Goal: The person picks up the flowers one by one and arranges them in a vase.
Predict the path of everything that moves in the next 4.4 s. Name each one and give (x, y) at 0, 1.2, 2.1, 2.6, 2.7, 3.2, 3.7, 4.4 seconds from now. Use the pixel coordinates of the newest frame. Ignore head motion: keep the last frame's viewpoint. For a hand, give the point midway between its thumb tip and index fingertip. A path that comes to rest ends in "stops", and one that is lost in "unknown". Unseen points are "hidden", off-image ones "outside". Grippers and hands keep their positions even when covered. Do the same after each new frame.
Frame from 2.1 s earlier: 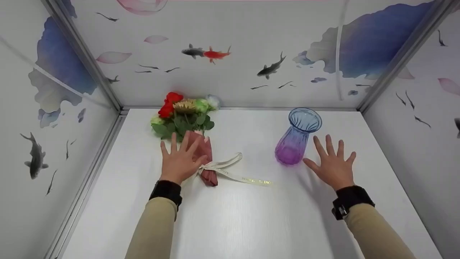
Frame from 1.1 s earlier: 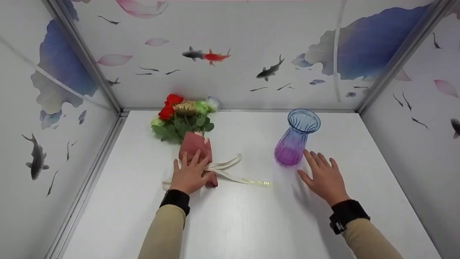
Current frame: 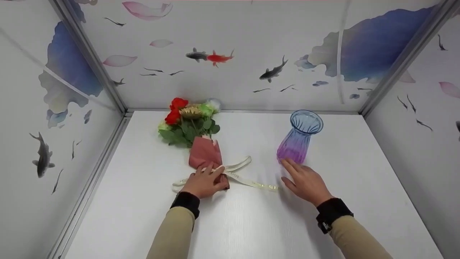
flower bouquet wrapped in pink paper: (201, 140) (210, 144) (213, 145) stops
cream ribbon with gold lettering: (222, 170) (233, 173) (235, 175) (238, 177) stops
left hand: (229, 176) (237, 179) (239, 180) (238, 181) (237, 181) (233, 179) (223, 180) (214, 185)
right hand: (284, 170) (266, 174) (254, 183) (251, 189) (252, 189) (253, 191) (257, 188) (266, 188)

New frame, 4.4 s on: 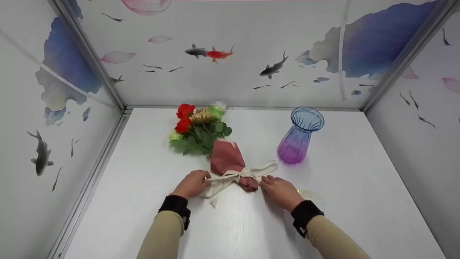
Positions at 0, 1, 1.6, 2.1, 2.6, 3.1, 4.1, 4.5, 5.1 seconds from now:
left hand: (215, 182) (215, 187) (216, 184) (216, 181) (214, 184) (211, 181) (201, 182) (196, 182) (190, 182)
right hand: (267, 185) (268, 186) (270, 185) (275, 183) (280, 182) (283, 182) (286, 182) (288, 182) (292, 183)

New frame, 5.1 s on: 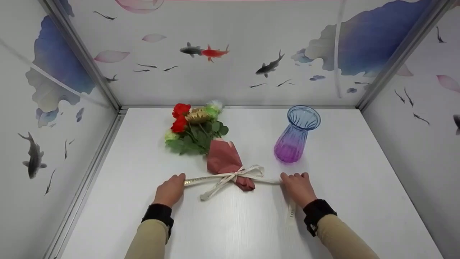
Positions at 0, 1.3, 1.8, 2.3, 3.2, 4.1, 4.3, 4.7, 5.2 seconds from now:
left hand: (187, 182) (204, 180) (215, 181) (211, 183) (203, 185) (196, 181) (194, 181) (189, 179) (184, 179)
right hand: (289, 181) (278, 181) (273, 183) (277, 185) (280, 187) (288, 188) (289, 188) (291, 187) (294, 186)

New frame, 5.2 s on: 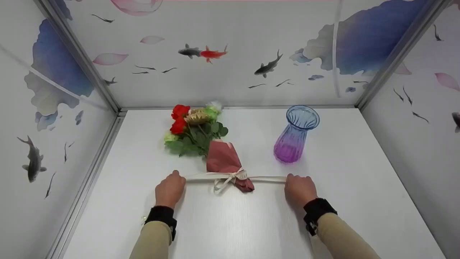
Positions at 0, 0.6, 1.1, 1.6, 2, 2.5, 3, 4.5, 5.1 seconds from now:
left hand: (184, 181) (178, 183) (176, 183) (175, 180) (185, 171) (209, 172) (220, 173) (209, 171) (203, 165)
right hand: (294, 185) (298, 185) (300, 184) (300, 180) (294, 175) (276, 172) (266, 174) (273, 179) (282, 176)

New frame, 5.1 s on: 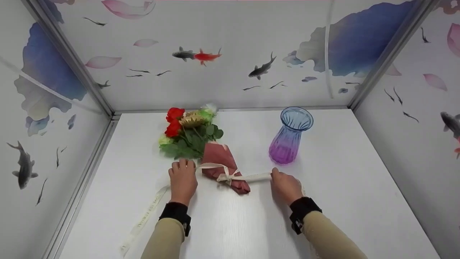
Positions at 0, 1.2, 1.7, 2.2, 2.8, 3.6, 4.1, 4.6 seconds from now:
left hand: (198, 168) (180, 167) (178, 169) (178, 169) (176, 169) (176, 172) (189, 165) (212, 164)
right hand: (277, 177) (292, 174) (302, 170) (309, 166) (316, 159) (317, 159) (309, 156) (290, 159)

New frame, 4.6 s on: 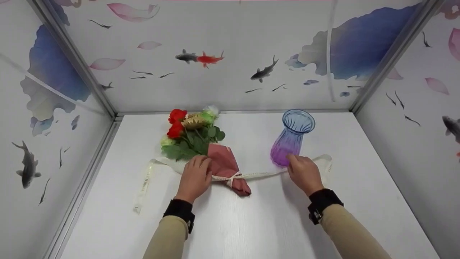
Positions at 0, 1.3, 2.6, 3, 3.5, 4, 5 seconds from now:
left hand: (214, 166) (237, 172) stops
right hand: (291, 161) (247, 174) (243, 179) (244, 180) (246, 183) (246, 184) (253, 181)

